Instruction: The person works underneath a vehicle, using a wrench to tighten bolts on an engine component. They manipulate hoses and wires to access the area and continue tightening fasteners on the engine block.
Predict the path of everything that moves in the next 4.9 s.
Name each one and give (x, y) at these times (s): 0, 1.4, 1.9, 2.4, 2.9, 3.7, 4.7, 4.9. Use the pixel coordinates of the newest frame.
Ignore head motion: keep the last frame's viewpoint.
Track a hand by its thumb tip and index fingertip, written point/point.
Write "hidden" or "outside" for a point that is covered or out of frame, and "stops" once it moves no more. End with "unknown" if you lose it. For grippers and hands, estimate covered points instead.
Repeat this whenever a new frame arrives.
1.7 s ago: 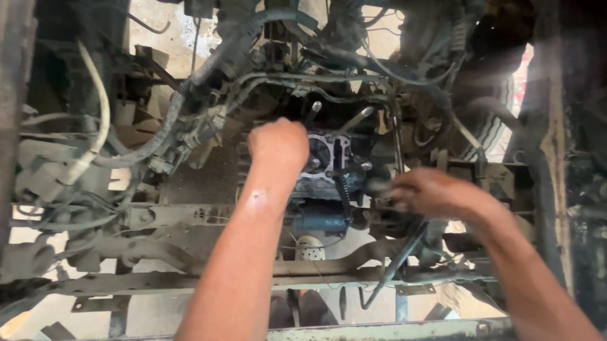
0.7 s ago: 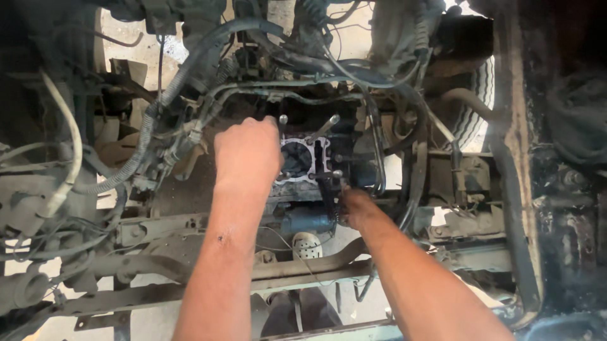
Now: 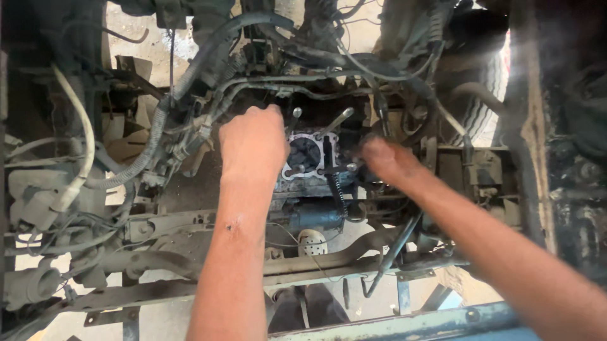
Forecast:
small dirty grey rag: (361, 152) (349, 147) (347, 146) (350, 150) (349, 151) (345, 149) stops
left hand: (271, 132)/(269, 125) (281, 140)/(274, 131) (284, 142)/(274, 132) (282, 140)/(276, 131) (285, 139)/(277, 131) (282, 147)/(275, 135) (284, 147)/(280, 135) (283, 150)/(277, 140)
right hand: (367, 159)/(358, 156) (353, 154)/(345, 152) (352, 154)/(347, 154) (355, 149)/(347, 152) (352, 153)/(351, 150) (352, 156)/(353, 155) (338, 158)/(337, 140) (346, 152)/(344, 152)

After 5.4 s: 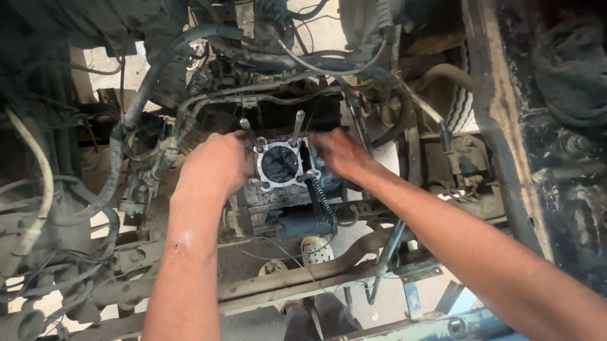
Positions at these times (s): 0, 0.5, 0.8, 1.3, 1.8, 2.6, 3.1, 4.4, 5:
small dirty grey rag: (314, 145) (311, 145) (314, 132) (316, 135) (325, 137) (320, 137) (320, 134) (312, 134) (308, 135)
left hand: (246, 161)/(238, 152) (230, 156)/(221, 147) (232, 156)/(221, 146) (226, 153)/(221, 146) (238, 145)/(232, 155) (237, 153)/(236, 154) (242, 152)/(238, 152) (252, 159)/(237, 153) (244, 154)/(238, 152)
right hand: (322, 153)/(310, 144) (320, 154)/(300, 138) (318, 143)/(305, 130) (323, 144)/(318, 138) (335, 124)/(320, 122) (326, 121)/(328, 125) (328, 134)/(329, 135) (323, 133)/(315, 136) (315, 140)/(317, 141)

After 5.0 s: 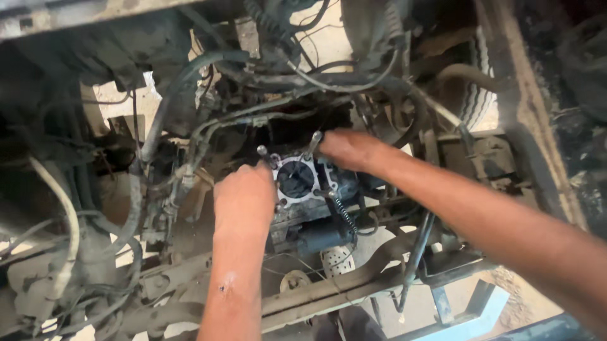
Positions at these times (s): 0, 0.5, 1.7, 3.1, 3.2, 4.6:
small dirty grey rag: (322, 149) (329, 140) (333, 154) stops
left hand: (264, 178)/(257, 176) (266, 180)/(257, 176) (268, 180)/(257, 175) (275, 184)/(260, 179) (275, 183)/(260, 177) (271, 181)/(258, 178)
right hand: (330, 154)/(332, 154) (348, 138)/(348, 132) (340, 161)/(328, 153) (342, 159)/(330, 155) (344, 158)/(329, 153) (343, 162)/(343, 163)

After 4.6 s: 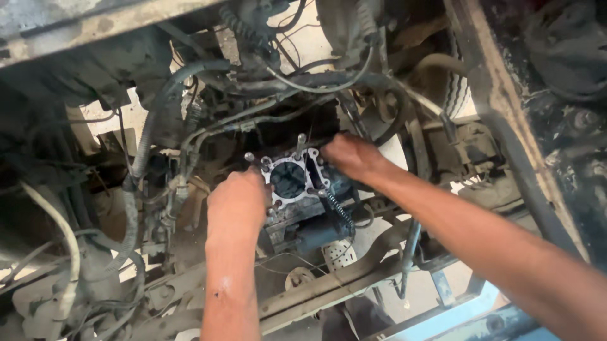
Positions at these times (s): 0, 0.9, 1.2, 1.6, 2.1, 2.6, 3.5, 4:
small dirty grey rag: (325, 154) (324, 150) (323, 157) (325, 152) (331, 154) (326, 151) (332, 173) (333, 170)
left hand: (267, 186)/(254, 184) (270, 188)/(254, 186) (270, 188)/(254, 186) (271, 187)/(257, 184) (229, 171)/(224, 169) (232, 174)/(227, 172) (241, 180)/(232, 172) (249, 183)/(236, 169)
right hand: (338, 160)/(338, 161) (327, 151)/(321, 149) (332, 167)/(315, 153) (334, 162)/(317, 157) (333, 160)/(323, 150) (330, 160)/(323, 154) (331, 173)/(329, 165) (328, 173)/(328, 163)

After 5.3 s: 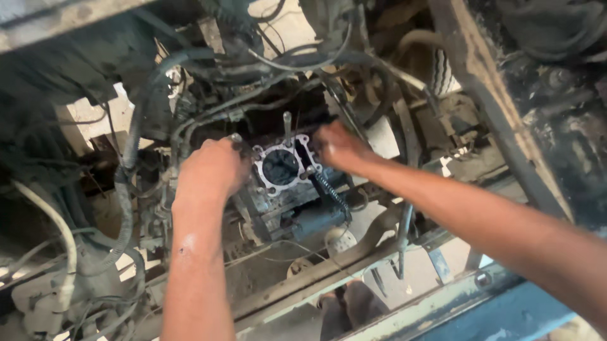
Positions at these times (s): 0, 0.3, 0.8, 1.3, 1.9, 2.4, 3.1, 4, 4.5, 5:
left hand: (246, 157)/(231, 147) (260, 142)/(256, 131) (255, 133)/(253, 132) (250, 133)/(251, 132) (249, 130)/(253, 126) (251, 133)/(240, 91) (250, 93)/(254, 112) (270, 127)/(265, 122) (279, 147)/(273, 149) (277, 151)/(267, 158)
right hand: (329, 154)/(325, 149) (327, 148)/(323, 147) (320, 144)/(321, 143) (328, 146)/(328, 147) (325, 141)/(318, 139) (324, 145)/(321, 148) (323, 144)/(316, 141) (321, 152)/(317, 149) (332, 163)/(320, 157) (330, 163)/(321, 156)

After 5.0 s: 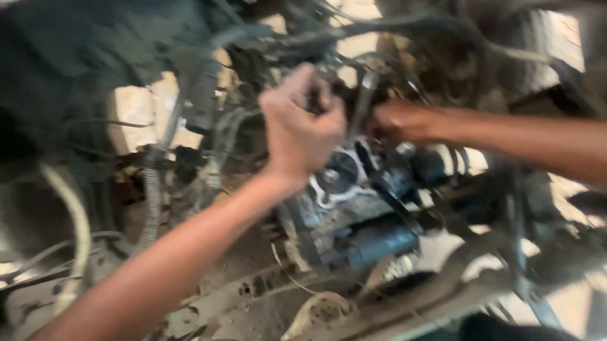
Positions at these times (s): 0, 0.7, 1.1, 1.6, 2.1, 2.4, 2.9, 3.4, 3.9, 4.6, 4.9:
left hand: (328, 95)/(315, 104) (321, 96)/(307, 109) (325, 96)/(308, 111) (328, 91)/(310, 110) (332, 94)/(318, 104) (329, 94)/(316, 106) (335, 99)/(318, 112) (338, 108)/(320, 120) (331, 102)/(311, 116) (331, 100)/(312, 118) (329, 96)/(312, 115)
right hand: (380, 145)/(367, 139) (375, 146)/(365, 144) (375, 145)/(365, 144) (382, 147)/(378, 142) (386, 137)/(373, 131) (390, 135)/(364, 126) (383, 143)/(373, 138) (393, 144)/(377, 141) (380, 137)/(374, 143) (385, 154)/(371, 143) (386, 144)/(374, 138)

